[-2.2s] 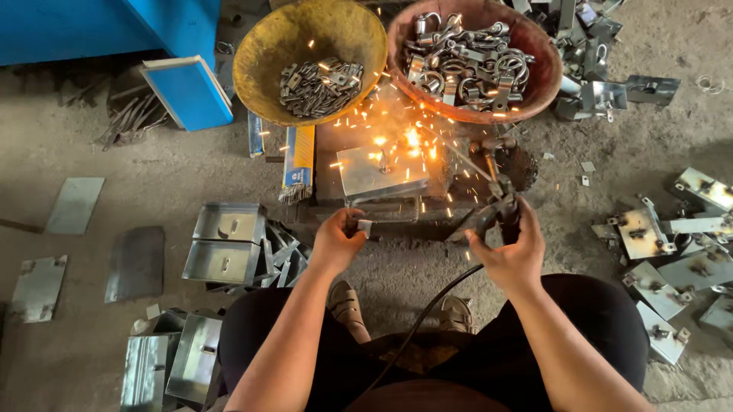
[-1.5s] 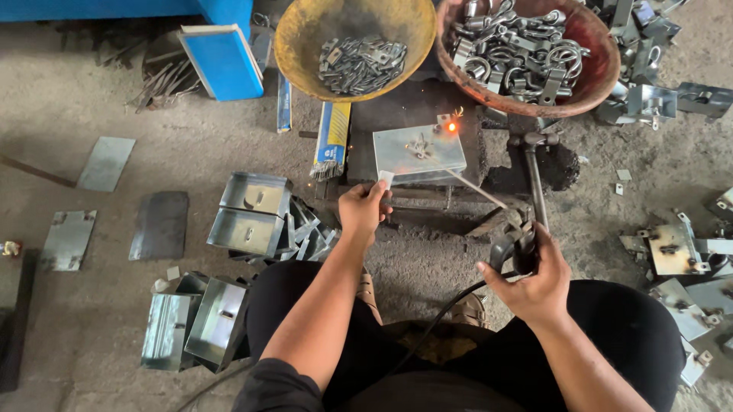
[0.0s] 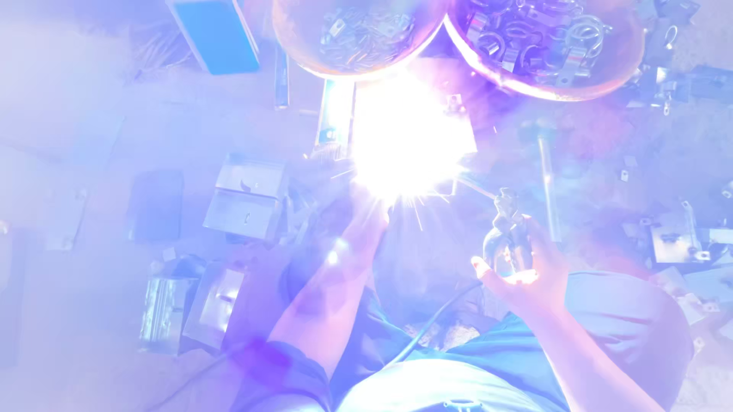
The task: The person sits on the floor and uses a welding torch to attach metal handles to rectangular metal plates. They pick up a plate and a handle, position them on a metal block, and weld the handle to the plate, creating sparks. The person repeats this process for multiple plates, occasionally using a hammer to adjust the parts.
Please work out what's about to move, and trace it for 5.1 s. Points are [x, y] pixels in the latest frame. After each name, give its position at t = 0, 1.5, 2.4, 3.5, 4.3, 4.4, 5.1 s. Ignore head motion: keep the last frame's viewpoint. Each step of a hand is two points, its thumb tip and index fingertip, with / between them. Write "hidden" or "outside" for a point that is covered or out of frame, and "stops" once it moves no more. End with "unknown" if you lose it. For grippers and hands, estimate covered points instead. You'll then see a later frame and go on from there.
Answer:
welding electrode holder with rod and cable: [507, 235] [508, 235] [402, 278] [345, 283] [339, 277] [342, 282] [341, 272]
left hand: [390, 164]/[390, 174] [388, 171]/[389, 176] [303, 142]/[309, 148] [264, 147]/[275, 154] [258, 147]/[273, 154] stops
right hand: [478, 262]/[511, 217] [477, 261]/[505, 225] [413, 299]/[424, 253] [375, 296]/[365, 257] [373, 292]/[365, 256] [374, 293]/[367, 257] [376, 293]/[367, 251]

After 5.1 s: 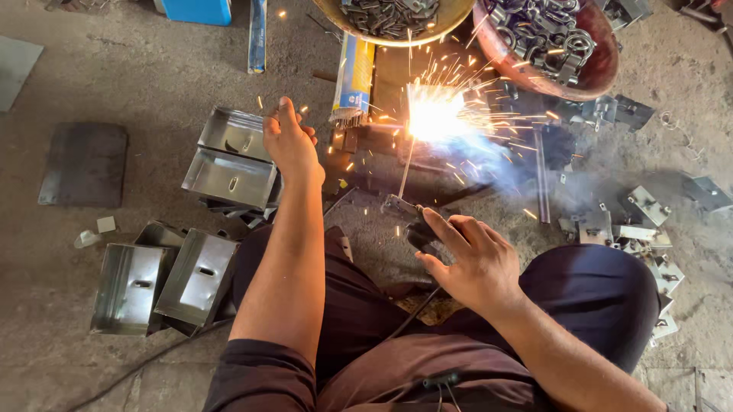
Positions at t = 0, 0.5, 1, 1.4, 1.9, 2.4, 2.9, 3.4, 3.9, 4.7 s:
welding electrode holder with rod and cable: [419, 227] [417, 226] [627, 207] [626, 314] [595, 328] [586, 344] [559, 347] [566, 321] stops
metal tray plate with welded tabs: [449, 114] [449, 114] [449, 114] [449, 114] [449, 114] [463, 107] [588, 166] outside outside hidden
small metal tab: [418, 131] [418, 131] [418, 131] [418, 131] [393, 131] [397, 123] hidden hidden hidden hidden
left hand: [283, 100]/[293, 110] [282, 100]/[290, 107] [357, 146]/[342, 99] [437, 185]/[437, 184] [428, 150]/[417, 145] [437, 133]/[431, 132] [528, 148]/[526, 153] [680, 246]/[670, 244] [417, 168]/[412, 154] [226, 248]/[205, 245]
right hand: [421, 257]/[427, 211] [420, 256]/[425, 211] [649, 212]/[642, 195] [659, 309]/[626, 290] [627, 320]/[592, 313] [624, 330]/[592, 326] [629, 346]/[615, 355] [646, 368]/[632, 375] [675, 280]/[661, 289] [497, 207]/[496, 213]

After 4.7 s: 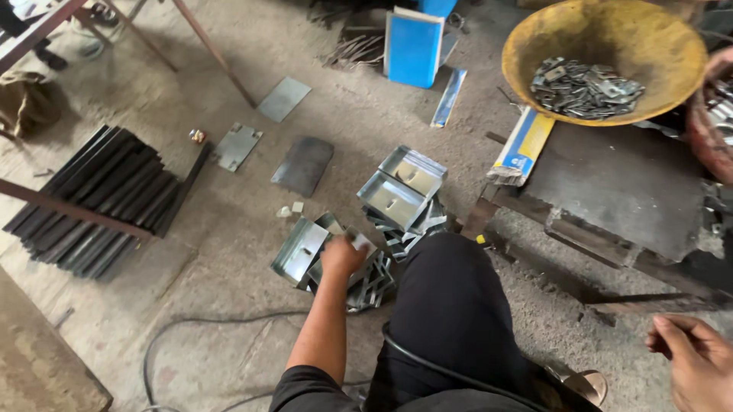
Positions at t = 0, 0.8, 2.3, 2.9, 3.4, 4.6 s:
slotted rectangular metal tray plate: [347, 254] [506, 224] [605, 247] stops
metal ring handle: hidden hidden outside [651, 212] [618, 211] [612, 216]
left hand: [368, 249]/[354, 241] [507, 208]/[499, 216] outside [665, 195]/[663, 198] [634, 199]/[631, 197] [618, 199]/[618, 190]
right hand: [661, 320]/[659, 328] [668, 299]/[658, 297] [687, 271]/[687, 262] [688, 286]/[724, 277] [719, 312]/outside outside

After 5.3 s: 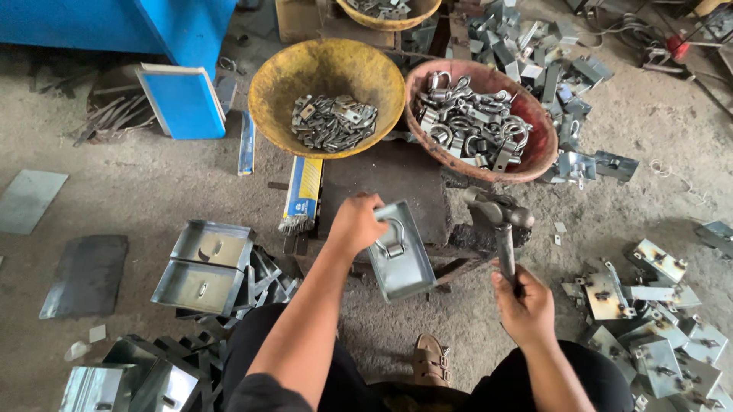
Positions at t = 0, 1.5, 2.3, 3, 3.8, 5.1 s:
welding electrode holder with rod and cable: hidden [661, 359] [539, 279] [492, 276] [484, 274] [484, 272]
slotted rectangular metal tray plate: [399, 252] [389, 202] stops
left hand: [383, 220]/[381, 206] [379, 188]/[383, 181] stops
right hand: [492, 276]/[490, 267] [660, 351]/[654, 345] [509, 277]/[521, 265] [455, 285]/[477, 266] [450, 283]/[471, 265] [449, 282]/[471, 263]

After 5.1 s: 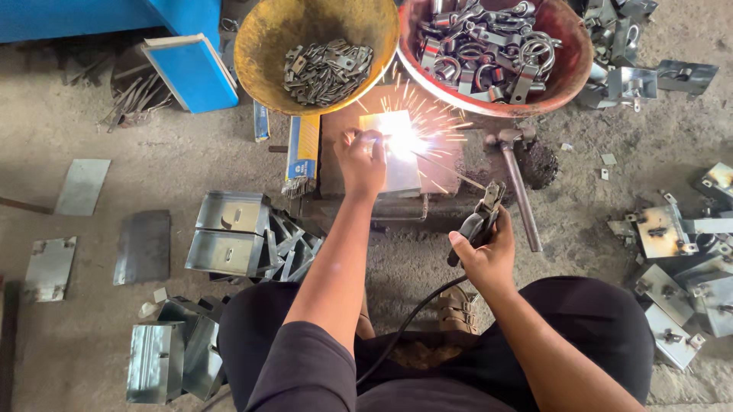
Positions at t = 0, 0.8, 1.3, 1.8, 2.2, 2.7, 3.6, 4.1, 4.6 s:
welding electrode holder with rod and cable: [480, 222] [483, 220] [507, 220] [593, 260] [606, 302] [621, 303] [604, 220] [531, 228] [527, 223]
slotted rectangular metal tray plate: [391, 153] [391, 153] [391, 153] [391, 153] [387, 150] [431, 151] [419, 167] stops
left hand: [380, 141]/[381, 138] [378, 143]/[379, 138] [378, 140]/[375, 134] [428, 196]/[368, 169] [411, 183]/[363, 167] [383, 195]/[455, 200] [379, 203]/[370, 137] stops
right hand: [455, 234]/[479, 211] [455, 233]/[475, 217] [490, 218]/[511, 204] [625, 241]/[594, 242] [621, 286]/[599, 299] [627, 283]/[612, 306] [602, 209]/[614, 204] [510, 232]/[544, 208] [500, 230]/[526, 206]

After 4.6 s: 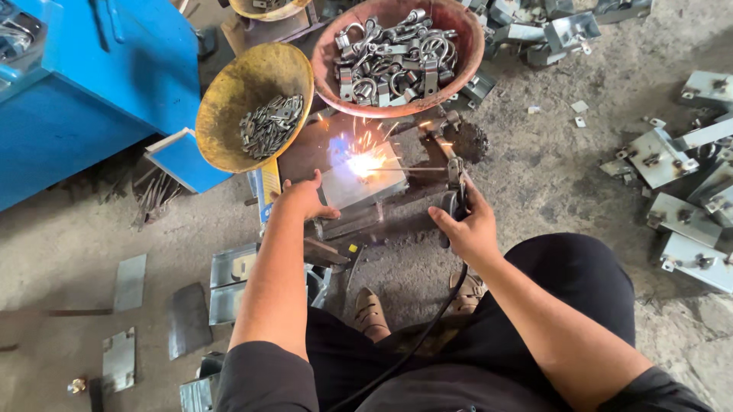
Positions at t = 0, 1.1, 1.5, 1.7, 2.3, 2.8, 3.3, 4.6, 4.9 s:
welding electrode holder with rod and cable: [456, 197] [457, 200] [454, 199] [454, 200] [407, 231] [341, 257] stops
left hand: [338, 221]/[317, 168] [339, 220]/[317, 169] [338, 219]/[317, 168] [338, 220]/[317, 168] [393, 257]/[385, 247] [422, 265]/[424, 252] [419, 268]/[425, 258] [412, 267]/[417, 258] [408, 267]/[411, 256]
right hand: [432, 210]/[453, 182] [438, 208]/[449, 196] [435, 210]/[447, 188] [434, 210]/[446, 194] [398, 248]/[410, 205] [340, 274]/[336, 239] [338, 270]/[331, 237] [342, 269]/[337, 236] [343, 269]/[337, 236]

